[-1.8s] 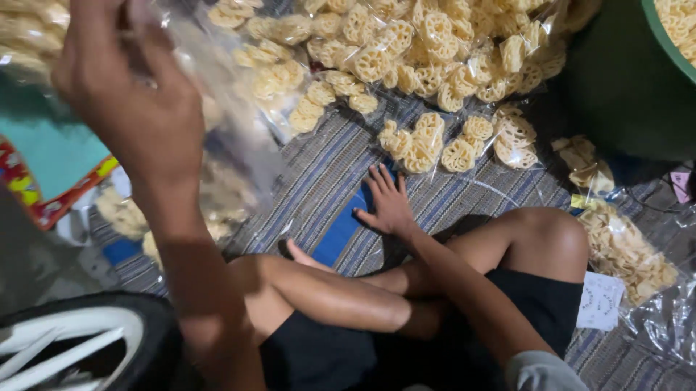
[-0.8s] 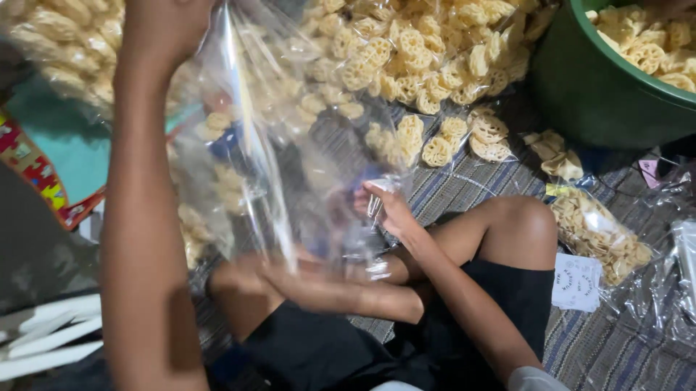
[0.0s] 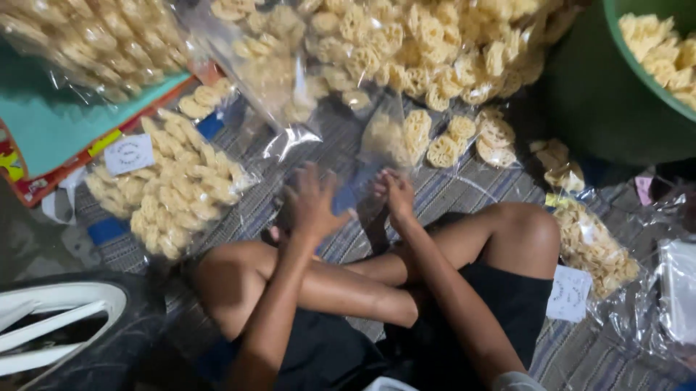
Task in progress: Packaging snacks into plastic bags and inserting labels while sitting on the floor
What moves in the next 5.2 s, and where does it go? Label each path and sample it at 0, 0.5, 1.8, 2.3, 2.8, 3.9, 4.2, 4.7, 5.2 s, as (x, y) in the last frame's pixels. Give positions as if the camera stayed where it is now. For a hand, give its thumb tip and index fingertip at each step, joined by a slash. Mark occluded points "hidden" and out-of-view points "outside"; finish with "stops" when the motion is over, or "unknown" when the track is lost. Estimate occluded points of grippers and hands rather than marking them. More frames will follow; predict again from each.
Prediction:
large empty clear plastic bag: (321, 147) (322, 158) (333, 161) (334, 165) (332, 162) (333, 144) (326, 147) (333, 148) (341, 146)
left hand: (354, 214)/(332, 172) (353, 223)/(351, 195) (349, 218)/(346, 212) (348, 218)/(347, 209) (344, 196)/(335, 196) (369, 197)/(374, 190) (382, 214)/(368, 182) (379, 204)/(370, 185) (355, 187)/(355, 189)
right hand: (384, 170)/(386, 169) (395, 183)/(397, 189) (401, 179)/(399, 182) (402, 176)/(404, 180) (402, 179)/(402, 183) (393, 182)/(390, 181) (394, 182)/(390, 193) (386, 175)/(388, 196) (384, 188)/(383, 190)

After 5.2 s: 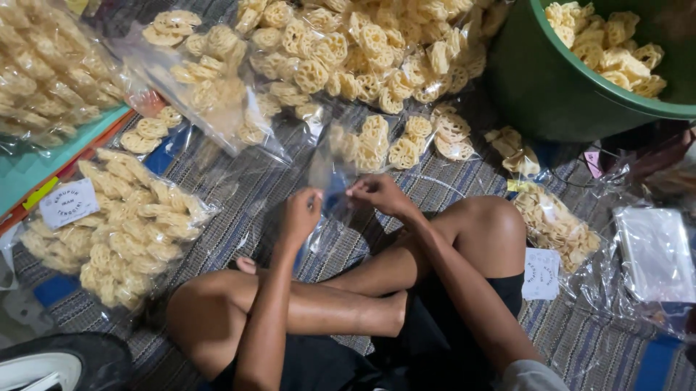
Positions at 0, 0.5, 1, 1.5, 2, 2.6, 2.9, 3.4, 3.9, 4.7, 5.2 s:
large empty clear plastic bag: (299, 157) (305, 158) (308, 154) (305, 151) (282, 130) (248, 147) (270, 171) (280, 187) (282, 182) (291, 180) (294, 176)
left hand: (320, 196)/(321, 198) (331, 190)/(330, 195) (330, 188)/(329, 190) (365, 224)/(344, 191) (336, 201)/(319, 169) (328, 173)/(341, 178) (363, 220)/(362, 218) (347, 232)/(335, 215) (333, 214)/(327, 192) (331, 197)/(332, 193) (348, 198)/(341, 190)
right hand: (349, 194)/(348, 196) (354, 185)/(353, 187) (364, 162)/(363, 169) (350, 178)/(350, 182) (286, 203)/(286, 171) (258, 222)/(239, 213) (275, 223)/(261, 219) (358, 211)/(352, 195) (359, 206)/(360, 195) (333, 211)/(341, 220) (353, 193)/(350, 200)

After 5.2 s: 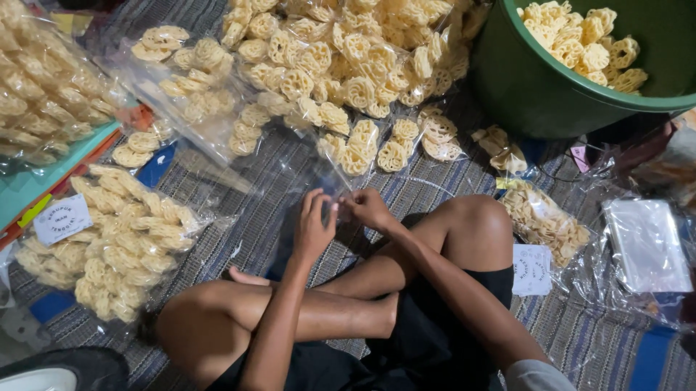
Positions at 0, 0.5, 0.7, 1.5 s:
left hand: (337, 205)/(330, 197) (333, 209)/(331, 195) (319, 201)/(319, 182) (321, 223)/(323, 210)
right hand: (342, 200)/(340, 207) (342, 199)/(344, 214) (339, 201)/(345, 212) (344, 164)/(357, 150)

